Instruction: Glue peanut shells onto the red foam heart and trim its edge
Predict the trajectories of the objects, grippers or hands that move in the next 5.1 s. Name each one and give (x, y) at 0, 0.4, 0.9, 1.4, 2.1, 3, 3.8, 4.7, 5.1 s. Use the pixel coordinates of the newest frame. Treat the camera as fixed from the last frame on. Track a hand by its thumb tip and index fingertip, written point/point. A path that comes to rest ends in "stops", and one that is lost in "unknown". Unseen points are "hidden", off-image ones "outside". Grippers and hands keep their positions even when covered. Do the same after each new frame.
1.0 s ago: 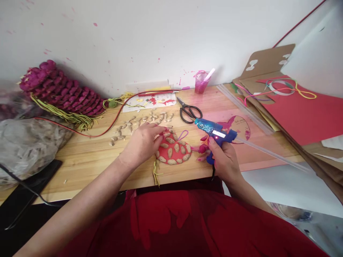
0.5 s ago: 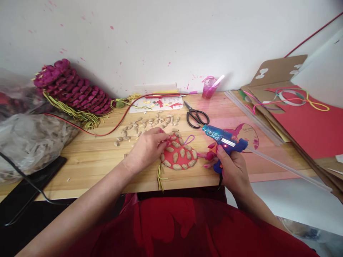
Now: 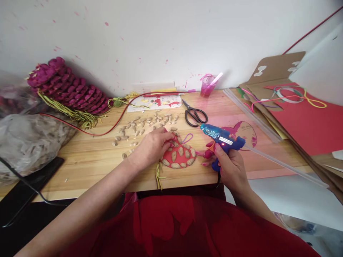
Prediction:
left hand: (169, 141)/(174, 142) (160, 137)/(166, 136) (156, 141)/(159, 146) (156, 159)/(153, 168) (155, 192)/(173, 187) (141, 167)/(142, 170) (166, 143)/(169, 145) (172, 145)/(171, 149) (169, 144)/(170, 145)
right hand: (214, 143)/(208, 146) (213, 143)/(207, 146) (216, 144)/(210, 144) (218, 143)/(212, 144) (217, 145)/(212, 146) (215, 151)/(208, 151) (217, 149)/(209, 152) stops

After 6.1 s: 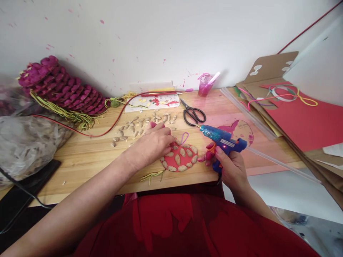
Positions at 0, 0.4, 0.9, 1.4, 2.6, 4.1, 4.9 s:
blue hot glue gun: (223, 140) (222, 141) (222, 141) (221, 141) (208, 158) stops
peanut shell half: (175, 148) (175, 148) (175, 148) (177, 147) (164, 146) stops
left hand: (171, 145)/(168, 147) (170, 146)/(170, 147) (174, 148)/(170, 150) (172, 151)/(170, 152) (161, 152)/(163, 141) stops
right hand: (215, 147)/(208, 148) (214, 147)/(206, 148) (214, 147)/(206, 148) (214, 147)/(207, 148) (200, 169)/(200, 185) (200, 171)/(195, 181) (199, 169)/(195, 179)

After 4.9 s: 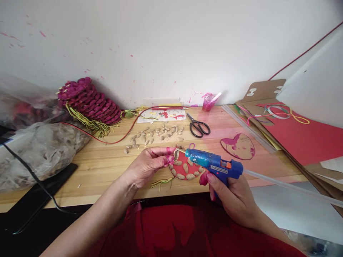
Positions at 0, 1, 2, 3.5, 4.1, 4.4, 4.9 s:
blue hot glue gun: (214, 165) (215, 165) (215, 167) (216, 176) (217, 175) stops
right hand: (208, 174)/(204, 185) (208, 174)/(206, 186) (208, 176)/(209, 189) (208, 187)/(210, 200) (209, 186)/(213, 200) (211, 185)/(209, 191) (210, 184)/(207, 189)

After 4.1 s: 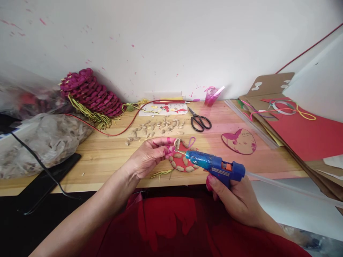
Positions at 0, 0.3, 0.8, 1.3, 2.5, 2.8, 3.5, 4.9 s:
right hand: (208, 178)/(211, 190) (209, 176)/(207, 183) (208, 176)/(205, 180) (210, 175)/(210, 186) (209, 172)/(210, 187) (208, 172)/(205, 178) (204, 174)/(212, 184) (205, 176)/(212, 185)

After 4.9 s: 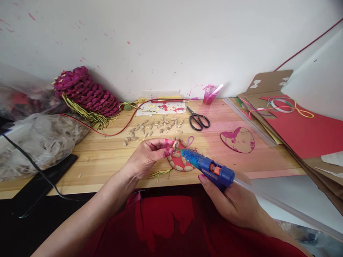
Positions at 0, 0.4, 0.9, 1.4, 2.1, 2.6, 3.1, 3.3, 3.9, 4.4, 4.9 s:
blue hot glue gun: (209, 168) (209, 167) (209, 167) (214, 165) (221, 155) (215, 157) (215, 159) (215, 158) (224, 148) stops
peanut shell half: (176, 144) (175, 144) (176, 144) (175, 144) (179, 142) (180, 144) (179, 145) (180, 146) (175, 146) (183, 149) (183, 149)
left hand: (176, 151)/(173, 143) (176, 151)/(173, 143) (177, 150)/(173, 143) (176, 150)/(172, 142) (180, 145)/(178, 139) (180, 148)/(178, 142) (179, 150)/(178, 144) (180, 151)/(178, 144) (175, 149)/(179, 146) (180, 152)/(181, 150) (182, 152)/(181, 151)
right hand: (203, 176)/(211, 185) (203, 175)/(208, 184) (202, 176)/(209, 184) (207, 177)/(206, 180) (216, 161)/(211, 172) (208, 165)/(207, 175) (208, 167)/(206, 176) (207, 167)/(205, 177) (218, 153)/(210, 158) (217, 151)/(209, 154) (215, 152)/(209, 159)

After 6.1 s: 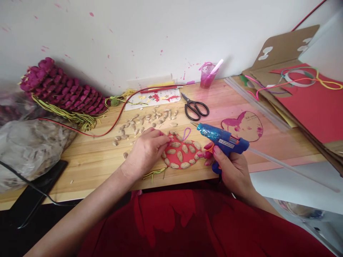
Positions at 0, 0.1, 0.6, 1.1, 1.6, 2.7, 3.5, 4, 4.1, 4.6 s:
left hand: (169, 140)/(170, 144) (172, 141)/(172, 146) (171, 143)/(171, 147) (173, 142)/(170, 148) (175, 146)/(179, 145) (175, 148)/(178, 147) (171, 144)/(176, 139) (176, 148)/(179, 146) stops

